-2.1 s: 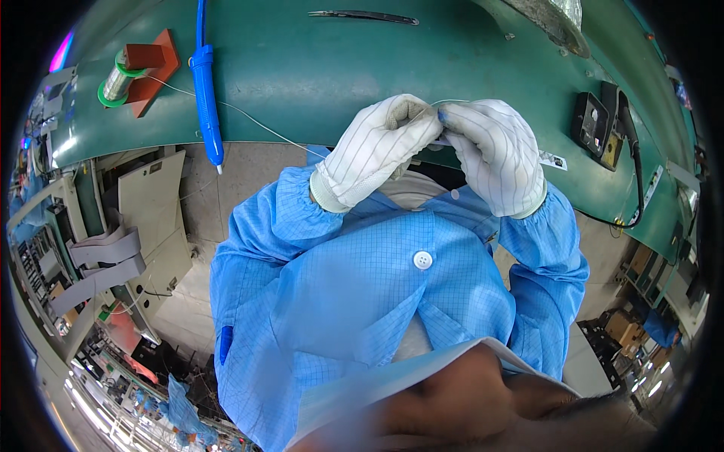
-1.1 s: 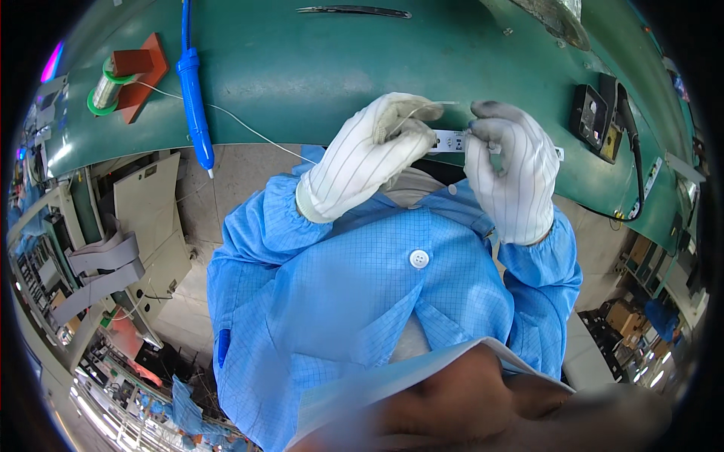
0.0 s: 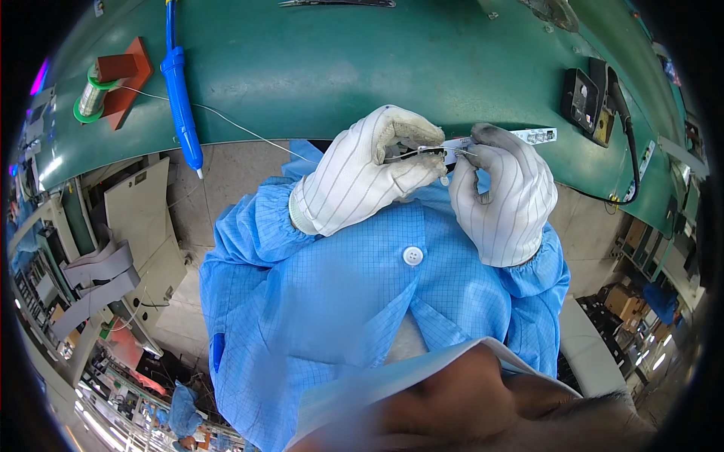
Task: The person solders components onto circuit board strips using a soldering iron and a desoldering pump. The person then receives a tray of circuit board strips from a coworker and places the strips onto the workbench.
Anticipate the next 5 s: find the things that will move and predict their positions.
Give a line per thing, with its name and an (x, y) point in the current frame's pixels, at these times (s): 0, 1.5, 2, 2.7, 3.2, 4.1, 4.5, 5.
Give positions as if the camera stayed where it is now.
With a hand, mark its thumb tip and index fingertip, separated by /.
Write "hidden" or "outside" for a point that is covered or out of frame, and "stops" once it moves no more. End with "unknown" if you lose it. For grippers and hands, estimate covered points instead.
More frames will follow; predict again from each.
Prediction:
white circuit board strip: (475, 144) (458, 138) (458, 138) (459, 136) (473, 123) (471, 122) (479, 115) (484, 113)
thin silver solder wire: (253, 133) (251, 132) (253, 131) (255, 131) (252, 132) (248, 151) stops
left hand: (435, 169)/(427, 134) (430, 143)/(434, 126) (428, 141)/(433, 126) (426, 132)/(433, 118) (417, 109)/(418, 107) (382, 111)/(386, 92) (401, 127)/(392, 122) (400, 128)/(396, 121)
right hand: (466, 160)/(474, 154) (468, 146)/(467, 135) (461, 144)/(457, 119) (458, 146)/(451, 120) (449, 134)/(453, 99) (462, 127)/(464, 112) (470, 111)/(463, 96) (616, 145)/(609, 133)

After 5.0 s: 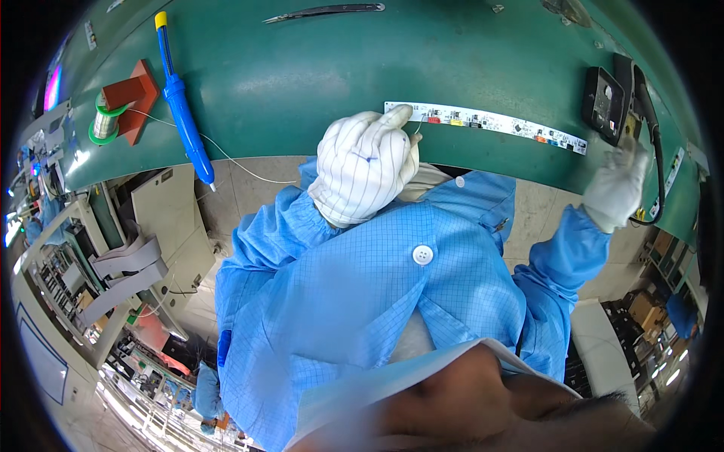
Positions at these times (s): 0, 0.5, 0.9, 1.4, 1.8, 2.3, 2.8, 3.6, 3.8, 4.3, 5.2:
black soldering iron: (645, 102) (671, 186) (530, 115) (516, 99) (516, 98) (559, 104) (620, 158) (642, 103) stops
thin silver solder wire: (251, 173) (255, 171) (254, 171) (253, 169) (255, 170) (256, 171) (254, 168) (240, 178) (241, 165) (241, 143) hidden
left hand: (404, 137)/(398, 132) (399, 128)/(399, 127) (401, 133)/(398, 135) (405, 133)/(400, 137) (408, 131)/(403, 135) (404, 134)/(400, 134) (404, 134)/(398, 137) (368, 130)/(361, 121) (387, 113)/(363, 107) (381, 138)/(351, 137) unknown
right hand: (642, 155)/(635, 139) (673, 181)/(670, 174) (522, 122)/(522, 109) (503, 108)/(502, 98) (508, 91)/(501, 86) (567, 111)/(560, 96) (623, 174)/(628, 160) (611, 150)/(606, 143) (589, 139)/(592, 132) (583, 149)/(591, 137) (611, 194)/(622, 179)

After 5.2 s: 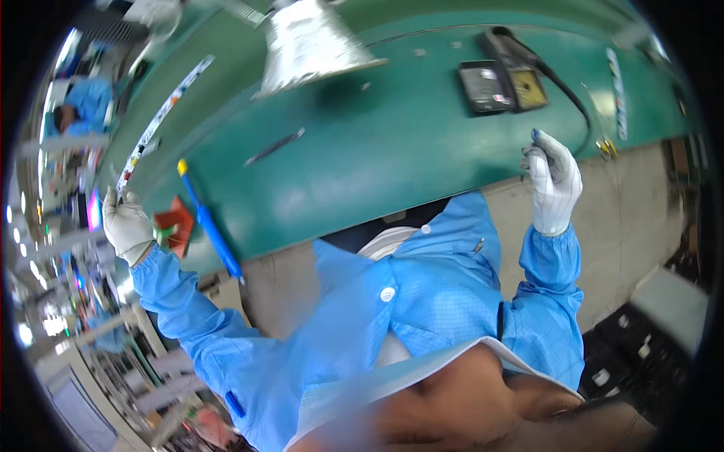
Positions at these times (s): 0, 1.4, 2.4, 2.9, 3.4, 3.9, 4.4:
white circuit board strip: (161, 115) (191, 78) stops
white circuit board strip: (619, 94) (552, 68) (348, 188) (589, 67) (598, 101) stops
blue desoldering pump: (206, 220) (206, 220) (206, 220) (206, 220) (206, 220) (206, 220) (184, 252)
thin silver solder wire: hidden hidden (235, 245) (259, 266) (197, 232) (197, 232) (209, 264)
left hand: (121, 194)/(118, 185) (234, 223)/(246, 224) (247, 221)/(251, 211) (322, 219)/(321, 220) (396, 221)/(379, 213) (270, 237)/(260, 249) (216, 278)/(216, 282)
right hand: (534, 152)/(535, 131) (629, 175)/(619, 166) (456, 161)/(445, 167) (632, 161)/(622, 155) (611, 161)/(607, 159) (413, 180)/(420, 132) (278, 221)/(257, 179)

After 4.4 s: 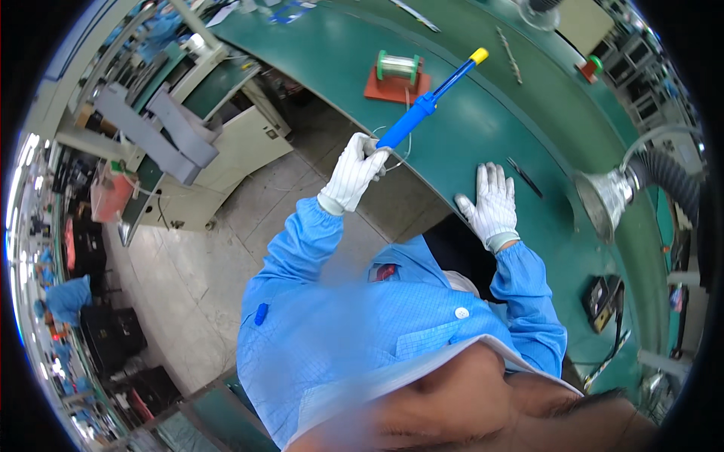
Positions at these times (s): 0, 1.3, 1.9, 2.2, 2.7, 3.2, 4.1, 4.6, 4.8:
blue desoldering pump: (420, 111) (342, 48) (344, 44) (343, 45) (342, 45) (342, 44) (314, 20) (450, 131) (464, 143)
dark metal tweezers: (525, 177) (525, 177) (525, 177) (525, 177) (525, 177) (525, 177) (520, 175) (579, 263) (580, 268)
thin silver solder wire: (408, 141) (388, 135) (384, 129) (383, 131) (384, 130) (382, 131) (365, 132) (416, 126) (418, 136)
left hand: (385, 151)/(372, 151) (343, 72)/(332, 72) (345, 68)/(331, 66) (345, 67)/(330, 65) (345, 67)/(331, 66) (343, 67)/(331, 66) (322, 52)/(305, 58) (417, 168)/(406, 162) (437, 184)/(426, 179)
right hand: (458, 196)/(484, 165) (434, 193)/(430, 171) (441, 193)/(436, 174) (449, 178)/(444, 162) (448, 180)/(442, 165) (446, 183)/(439, 171) (519, 177)/(525, 177) (577, 264)/(582, 264) (579, 259)/(587, 256)

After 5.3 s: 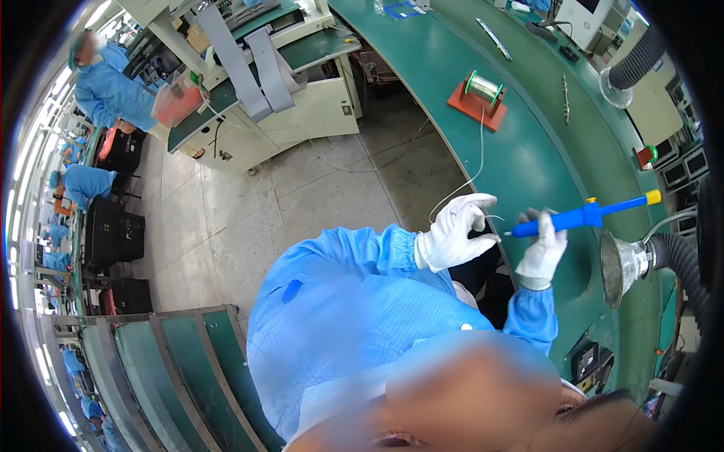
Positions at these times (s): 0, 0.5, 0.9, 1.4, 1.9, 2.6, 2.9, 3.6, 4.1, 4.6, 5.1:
blue desoldering pump: (578, 218) (567, 218) outside (604, 285) (564, 218) (382, 63) (331, 73) (438, 112) (562, 208) (556, 200) (555, 198)
thin silver solder wire: (471, 180) (462, 164) (495, 186) (486, 209) (486, 186) (425, 219) (391, 205) (450, 152) (418, 167) (413, 116) hidden
left hand: (489, 238)/(480, 229) (381, 232)/(370, 239) (355, 224)/(373, 221) (509, 305)/(520, 280) (498, 255)/(494, 242) (362, 193)/(360, 179) (325, 181)/(327, 162) (421, 167)/(408, 164) (501, 220)/(491, 194) (505, 103)/(489, 84) (531, 127)/(522, 106)
right hand: (544, 213)/(542, 209) (545, 250)/(564, 238) outside (566, 294)/(565, 271) (510, 249)/(506, 232) (442, 301)/(447, 293) (514, 301)/(513, 291) (462, 260)/(460, 251) (531, 216)/(526, 219) (539, 219)/(557, 213) (536, 221)/(555, 213)

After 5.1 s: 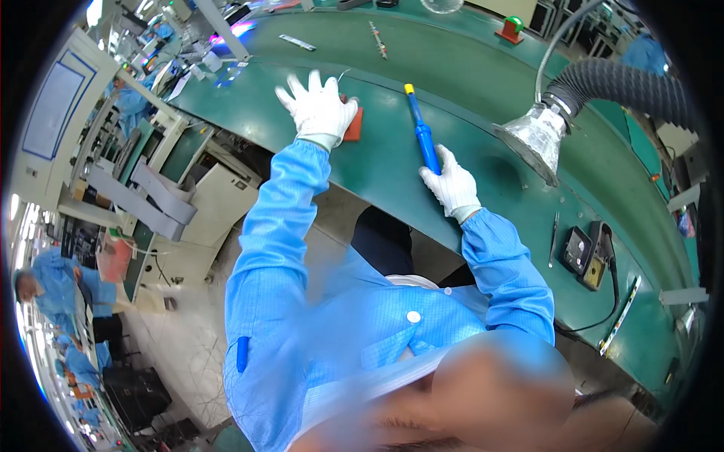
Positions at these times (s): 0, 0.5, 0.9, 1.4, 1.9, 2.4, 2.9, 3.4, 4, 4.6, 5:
blue desoldering pump: (424, 138) (433, 175) (420, 135) (418, 146) (414, 148) (396, 153) (407, 155) (447, 179) (454, 178) stops
thin silver solder wire: hidden hidden hidden (329, 170) (303, 200) (324, 175) (310, 142) (319, 169) stops
left hand: (353, 99)/(332, 89) (463, 134)/(491, 113) (481, 184)/(526, 175) (388, 254)/(409, 213) (390, 245)/(389, 220) (491, 236)/(504, 199) (414, 150)/(410, 121) (448, 184)/(454, 163) (458, 184)/(463, 161) unknown
right hand: (424, 170)/(442, 148) (424, 180)/(432, 159) (422, 178)/(426, 161) (423, 181)/(428, 161) (424, 180)/(435, 163) (514, 278)/(523, 272) (529, 292)/(534, 290) (522, 278)/(529, 275) stops

